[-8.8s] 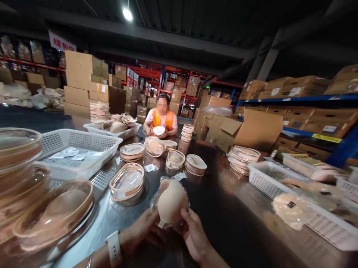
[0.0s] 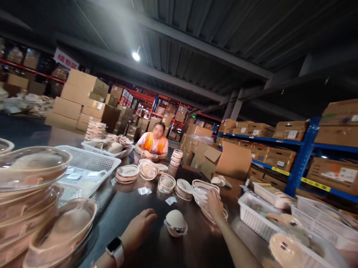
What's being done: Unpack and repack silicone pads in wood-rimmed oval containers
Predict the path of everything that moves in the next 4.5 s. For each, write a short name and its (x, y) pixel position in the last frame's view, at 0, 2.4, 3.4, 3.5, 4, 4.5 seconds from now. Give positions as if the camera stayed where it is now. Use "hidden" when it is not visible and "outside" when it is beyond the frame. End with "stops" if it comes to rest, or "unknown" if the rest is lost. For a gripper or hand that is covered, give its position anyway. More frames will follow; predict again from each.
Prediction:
wood-rimmed oval container with clear lid: hidden (131, 205) (133, 203) (133, 204) (147, 206) (147, 204)

